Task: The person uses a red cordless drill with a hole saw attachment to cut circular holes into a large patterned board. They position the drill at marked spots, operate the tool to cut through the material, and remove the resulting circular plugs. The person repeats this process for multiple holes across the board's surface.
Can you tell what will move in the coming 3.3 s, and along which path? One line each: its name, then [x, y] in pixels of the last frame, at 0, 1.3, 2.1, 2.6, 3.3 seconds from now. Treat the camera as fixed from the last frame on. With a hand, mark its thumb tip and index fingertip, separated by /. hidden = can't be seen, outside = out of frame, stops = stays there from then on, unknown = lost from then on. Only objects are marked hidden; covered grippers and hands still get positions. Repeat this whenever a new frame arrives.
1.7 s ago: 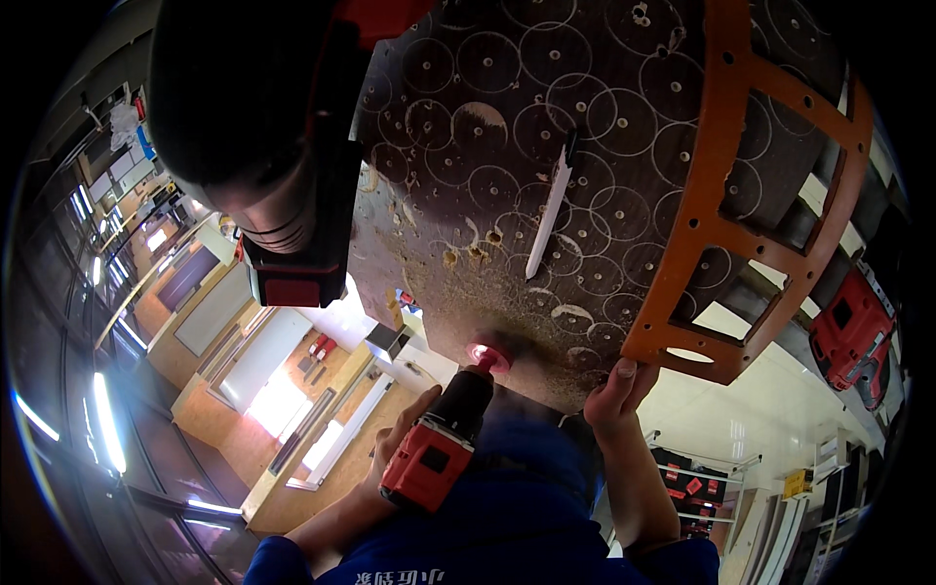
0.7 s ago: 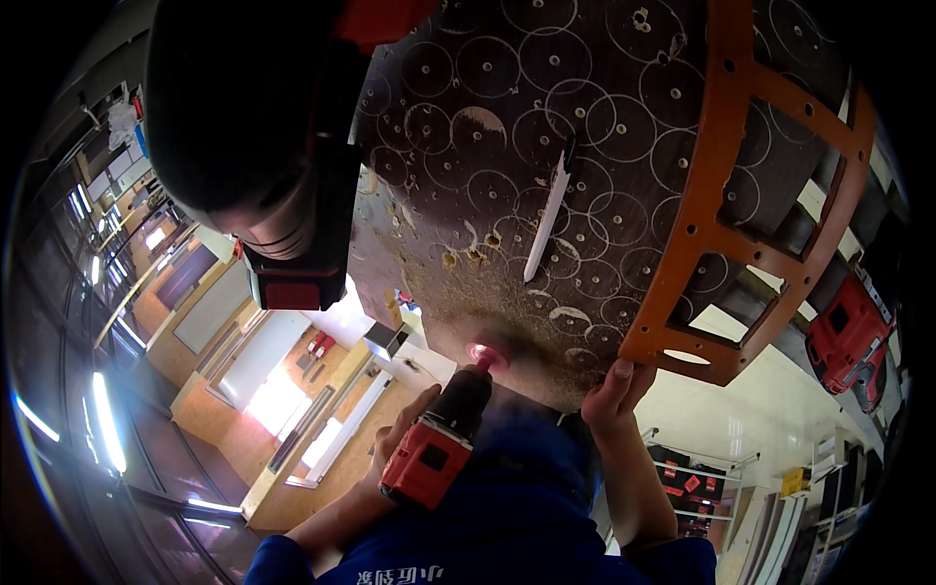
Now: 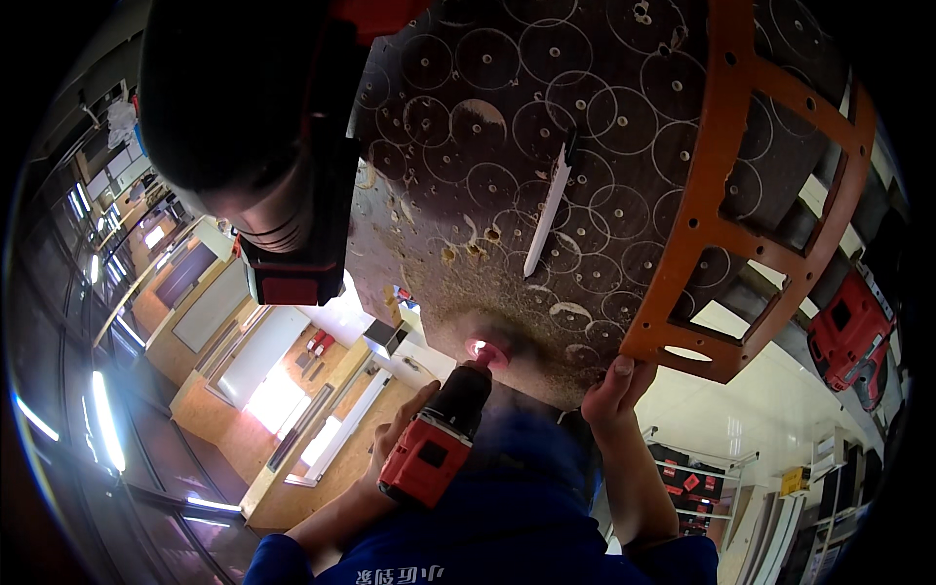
red cordless drill with hole saw: [433, 448] [432, 445] [426, 442] [406, 417] [399, 408]
left hand: [454, 448]/[455, 409] [452, 448]/[451, 406] [453, 439]/[449, 398] [441, 435]/[441, 422] [434, 423]/[435, 421]
right hand: [622, 359]/[624, 326] [621, 360]/[625, 324] [616, 356]/[622, 322] [621, 335]/[624, 305] [614, 324]/[616, 300]

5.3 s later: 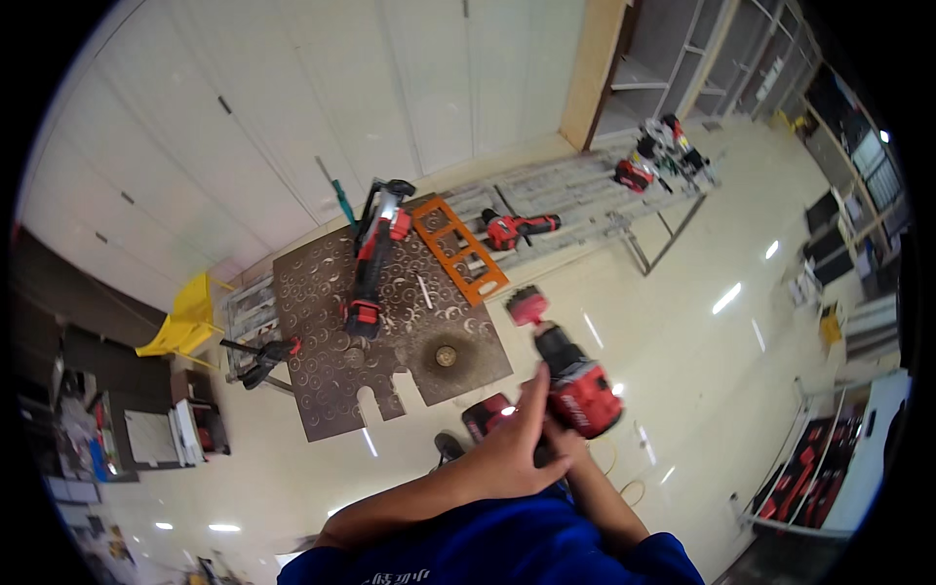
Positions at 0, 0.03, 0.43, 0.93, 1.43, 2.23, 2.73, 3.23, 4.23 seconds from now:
red cordless drill with hole saw: [579, 390] [607, 394] [652, 383] [548, 376] [429, 388] [417, 398] [418, 397] [413, 400] [410, 404]
left hand: [570, 460]/[545, 369] [587, 464]/[577, 373] [459, 475]/[450, 457] [434, 497]/[405, 473] [447, 494]/[435, 473] [445, 476]/[429, 473] [449, 470]/[431, 467] [443, 476]/[427, 471] [426, 484]/[413, 482]
right hand: [539, 422]/[541, 387] [559, 416]/[559, 386] [643, 403]/[630, 390] [549, 391]/[535, 388] [480, 387]/[465, 390] [469, 393]/[458, 396] stops

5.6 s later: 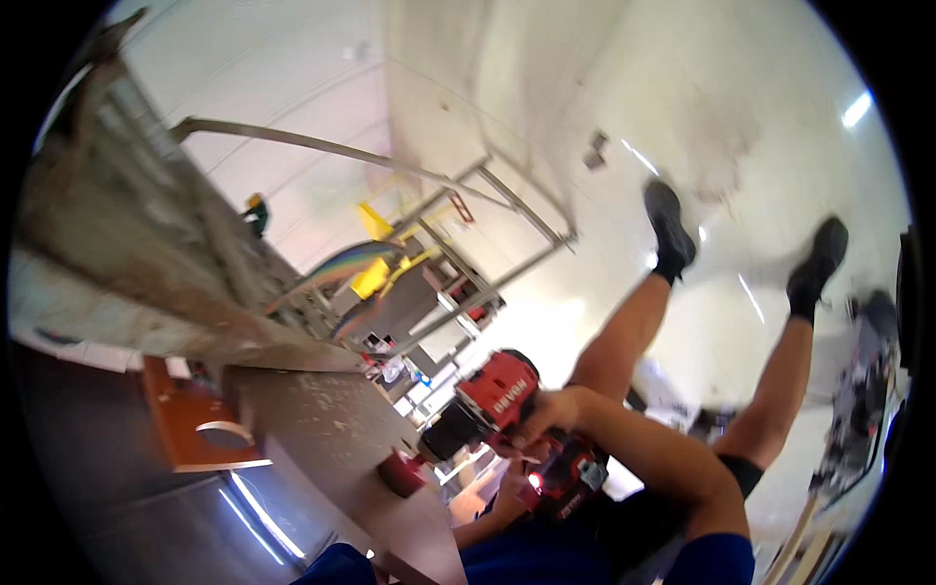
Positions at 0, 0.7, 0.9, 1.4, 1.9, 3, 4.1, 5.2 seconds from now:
red cordless drill with hole saw: [494, 398] [529, 384] [531, 386] [498, 398] stops
right hand: [520, 449]/[485, 450] [531, 437]/[489, 441] [535, 441]/[491, 443] [525, 450]/[481, 451] [520, 449]/[475, 448] [521, 447]/[506, 450] [523, 448]/[481, 449] [518, 451]/[495, 453]

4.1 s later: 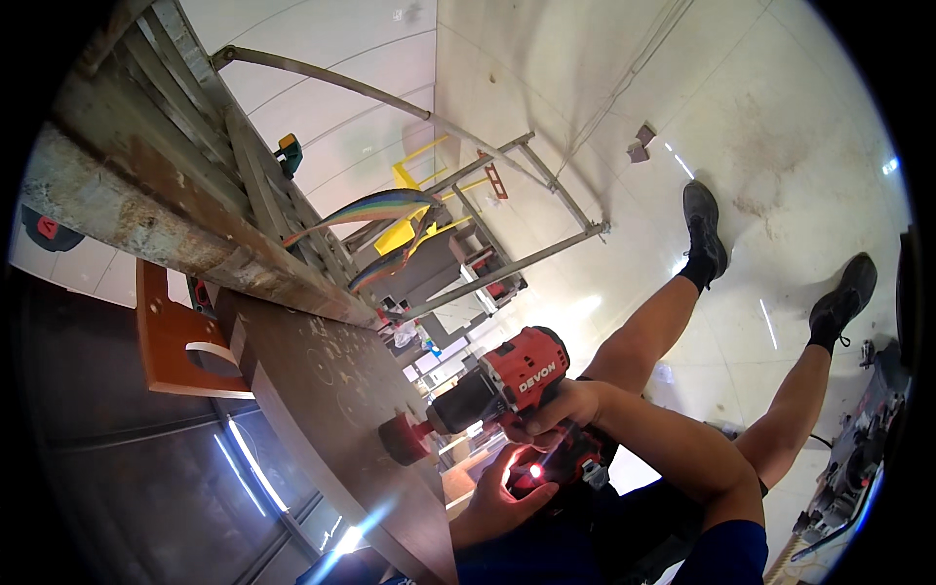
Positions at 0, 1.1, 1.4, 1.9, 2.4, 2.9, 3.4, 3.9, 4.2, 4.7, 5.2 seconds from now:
left hand: [558, 494]/[540, 444] [563, 507]/[551, 455] [566, 503]/[555, 457] [567, 506]/[553, 458] [569, 501]/[555, 446] [567, 502]/[554, 448] unknown
right hand: [538, 434]/[492, 429] [533, 437]/[507, 435] [535, 437]/[501, 435] [539, 439]/[494, 437] [539, 439]/[493, 432] [537, 439]/[492, 435] [537, 442]/[497, 434] [532, 437]/[524, 437] [532, 437]/[519, 437] stops

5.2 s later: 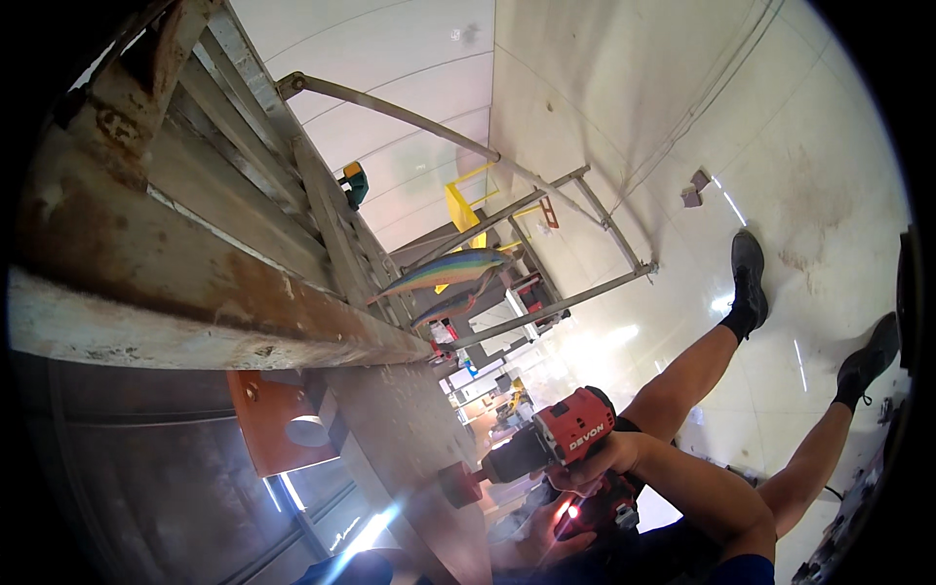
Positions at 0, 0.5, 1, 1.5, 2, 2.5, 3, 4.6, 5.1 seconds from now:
red cordless drill with hole saw: [569, 430] [570, 428] [570, 427] [569, 428] [568, 429] [568, 430] [565, 426] [551, 484] [523, 392]
left hand: [592, 539]/[587, 491] [592, 534]/[586, 483] [600, 538]/[598, 492] [598, 544]/[595, 501] [600, 543]/[595, 504] [597, 542]/[591, 506] [596, 537]/[588, 506] [561, 526]/[549, 512] [557, 520]/[544, 508]
right hand: [576, 483]/[557, 476] [576, 483]/[557, 475] [578, 484]/[538, 475] [575, 485]/[538, 475] [577, 485]/[540, 475] [578, 485]/[538, 477] [574, 483]/[531, 474] [515, 430]/[503, 428] [518, 436]/[498, 433]

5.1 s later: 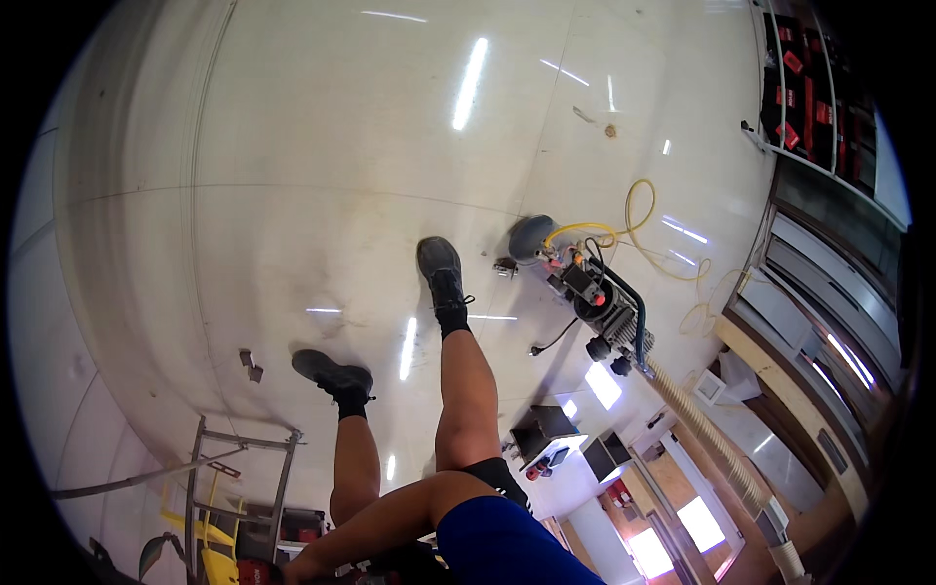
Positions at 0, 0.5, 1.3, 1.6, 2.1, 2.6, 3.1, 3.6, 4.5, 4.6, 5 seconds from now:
red cordless drill with hole saw: [257, 573] [259, 582] [289, 558] [287, 568] [290, 574] [291, 576] [294, 578] [295, 578] [293, 579] [294, 580] outside
left hand: outside outside outside/[371, 575] outside/[364, 580] outside/[360, 584] outside/[359, 584] outside outside outside outside outside
right hand: outside outside [319, 580]/outside outside outside outside outside outside outside outside outside

